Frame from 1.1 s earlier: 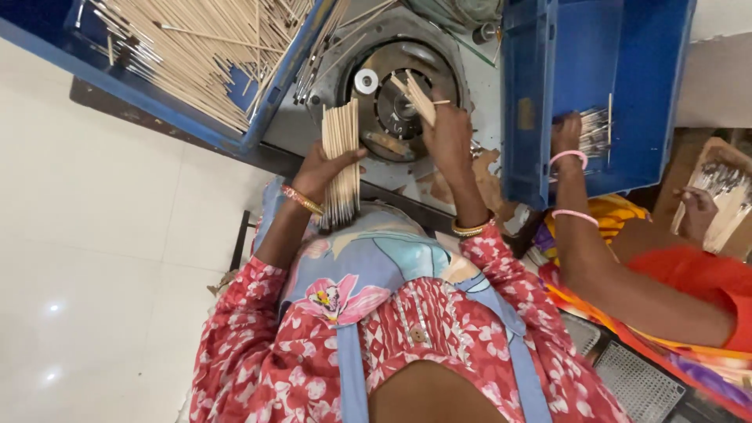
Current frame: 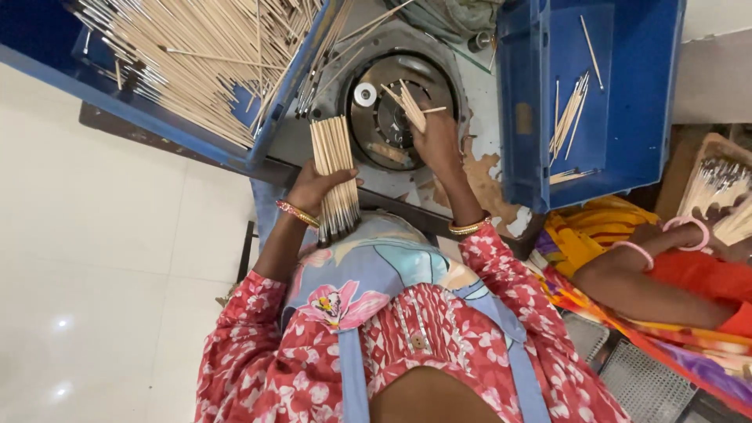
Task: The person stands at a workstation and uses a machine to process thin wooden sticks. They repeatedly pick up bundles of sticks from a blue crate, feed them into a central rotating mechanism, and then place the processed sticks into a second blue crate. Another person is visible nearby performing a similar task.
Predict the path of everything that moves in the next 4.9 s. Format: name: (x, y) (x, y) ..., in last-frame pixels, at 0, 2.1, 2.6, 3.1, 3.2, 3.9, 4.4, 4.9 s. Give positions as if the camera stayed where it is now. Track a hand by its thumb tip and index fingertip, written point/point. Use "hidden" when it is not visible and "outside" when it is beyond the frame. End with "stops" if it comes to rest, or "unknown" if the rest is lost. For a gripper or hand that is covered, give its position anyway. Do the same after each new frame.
bunch of wooden brush sticks: (410, 108) hidden hidden (360, 187) (349, 188) (333, 260) (405, 206) (423, 209)
left hand: (352, 171)/(351, 161) (289, 98)/(268, 62) unknown

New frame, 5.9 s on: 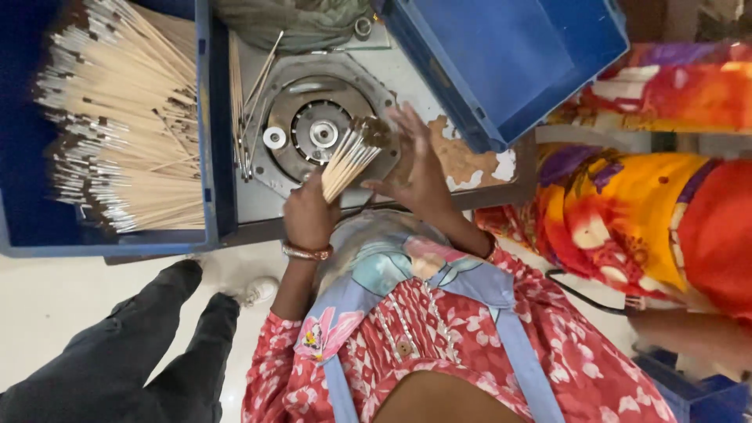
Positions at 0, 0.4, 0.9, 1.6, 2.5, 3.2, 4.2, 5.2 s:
bunch of wooden brush sticks: (350, 160) (448, 90) (504, 72) (497, 72) (484, 80) stops
bundle of wooden brush sticks: hidden hidden hidden (169, 140) (261, 152) (319, 194) (296, 203) (294, 199)
small bunch of wooden brush sticks: hidden hidden hidden hidden hidden hidden (342, 81) (328, 96)
left hand: (344, 189)/(333, 172) (295, 188)/(286, 171) (174, 206)/(162, 191) (167, 147)/(155, 143) (282, 163)/(279, 145) (338, 196)/(331, 182) (308, 197)/(303, 187) (315, 195)/(308, 190)
right hand: (363, 183)/(405, 106) (449, 107)/(453, 91) (492, 82)/(505, 58) (490, 71)/(499, 71) (338, 135)/(338, 94) (330, 184)/(334, 172) (328, 103)/(326, 107) (306, 146)/(308, 144)

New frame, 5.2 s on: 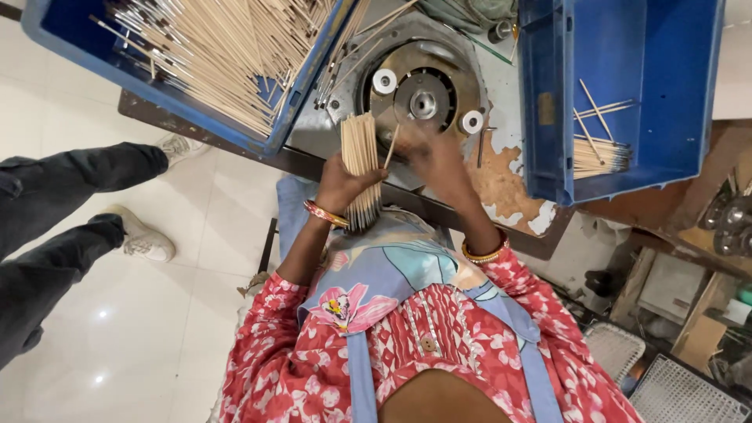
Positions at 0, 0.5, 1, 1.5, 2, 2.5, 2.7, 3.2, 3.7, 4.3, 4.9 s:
bundle of wooden brush sticks: (361, 169) (354, 174) (358, 158) (354, 170) (349, 162) (354, 167) (351, 161) (353, 169) (365, 164) (375, 150) (361, 162)
small bunch of wooden brush sticks: (443, 91) (430, 92) (425, 130) (431, 97) (436, 93) (424, 119) (434, 120) (428, 98) (459, 90) (409, 150) (432, 86)
left hand: (384, 176)/(377, 167) (370, 170)/(367, 161) (382, 170)/(371, 151) (371, 169)/(366, 153) (372, 159)/(363, 147) (373, 169)/(366, 147) (377, 168)/(368, 153) (367, 166)/(364, 155) (383, 150)/(378, 145) (391, 165)/(386, 147) (377, 157)/(374, 149)
right hand: (415, 130)/(411, 127) (435, 105)/(437, 101) (436, 153)/(419, 124) (436, 114)/(431, 98) (453, 120)/(451, 115) (423, 128)/(413, 115) (428, 130)/(418, 135) (434, 114)/(429, 100) (476, 106)/(469, 89) (416, 145)/(415, 132) (442, 104)/(440, 92)

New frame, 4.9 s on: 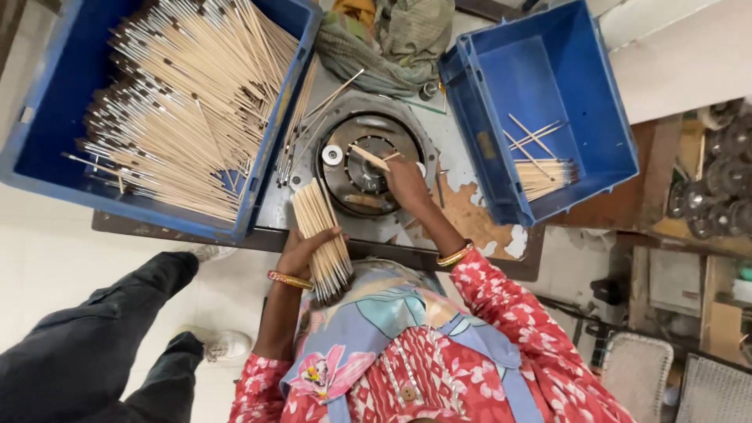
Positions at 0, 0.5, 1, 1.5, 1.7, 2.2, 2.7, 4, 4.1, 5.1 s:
small bunch of wooden brush sticks: (372, 159) (421, 157) (396, 164) (379, 165) (372, 168) (418, 170) (388, 168) (381, 168) stops
right hand: (385, 171)/(381, 162) (420, 166)/(412, 153) (387, 167)/(384, 154) (396, 179)/(399, 168) (386, 176)/(381, 165) (407, 179)/(400, 177) (381, 175)/(381, 164) (395, 183)/(397, 174) (389, 178)/(395, 170) (385, 174)/(385, 168)

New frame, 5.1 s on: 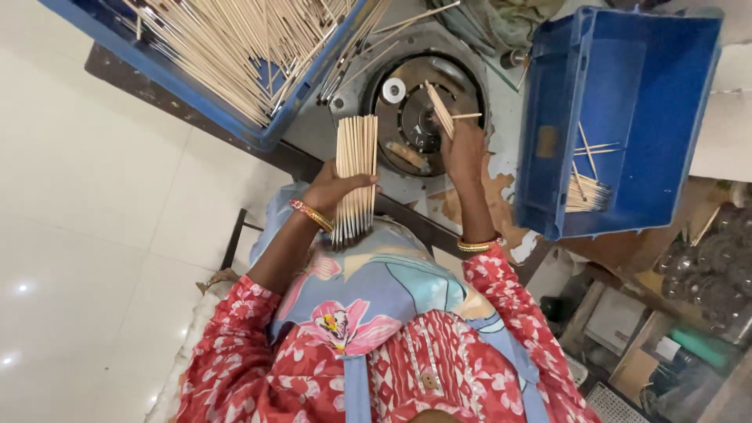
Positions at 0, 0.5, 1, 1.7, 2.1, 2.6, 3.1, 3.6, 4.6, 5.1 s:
bundle of wooden brush sticks: (355, 176) (354, 162) (354, 173) (349, 166) (349, 180) (345, 168) (368, 166) (345, 161) (354, 171) (360, 172)
small bunch of wooden brush sticks: (442, 112) (508, 125) (460, 114) (439, 118) (475, 125) (437, 110) (405, 159) (518, 142) (436, 111) (419, 139)
left hand: (372, 178)/(371, 166) (378, 169)/(371, 157) (377, 172)/(371, 161) (369, 167)/(366, 160) (370, 177)/(371, 168) (370, 170)/(367, 161) (386, 181)/(383, 162) (370, 159)/(361, 149) (374, 166)/(366, 157) (382, 181)/(378, 160)
right hand: (444, 125)/(445, 119) (456, 141)/(456, 132) (440, 124)/(444, 118) (451, 137)/(456, 116) (443, 137)/(443, 130) (447, 135)/(451, 117) (420, 169)/(418, 150) (494, 134)/(494, 127) (448, 133)/(451, 128) (408, 161)/(407, 148)

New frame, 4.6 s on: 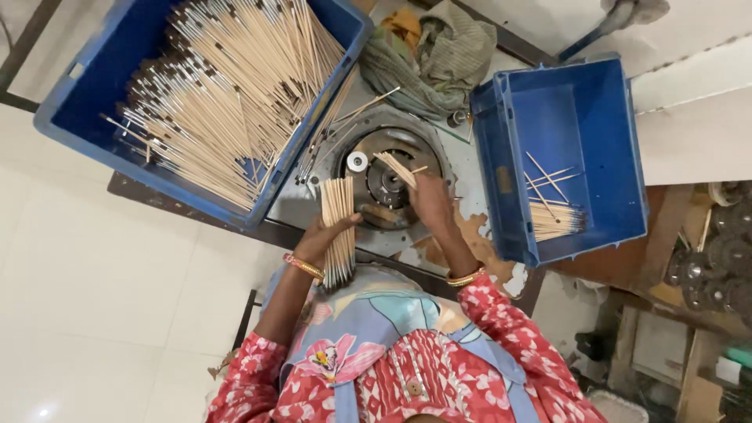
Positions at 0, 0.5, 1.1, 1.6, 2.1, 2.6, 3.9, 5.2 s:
small bunch of wooden brush sticks: (398, 169) (385, 193) (393, 169) (447, 168) (405, 162) (399, 165) (408, 178) (395, 165)
right hand: (412, 185)/(414, 181) (379, 212)/(378, 202) (404, 184)/(406, 171) (430, 170)/(433, 167) (406, 177)/(407, 165) (413, 182)/(419, 178) (397, 182)/(402, 169) (408, 182)/(413, 180)

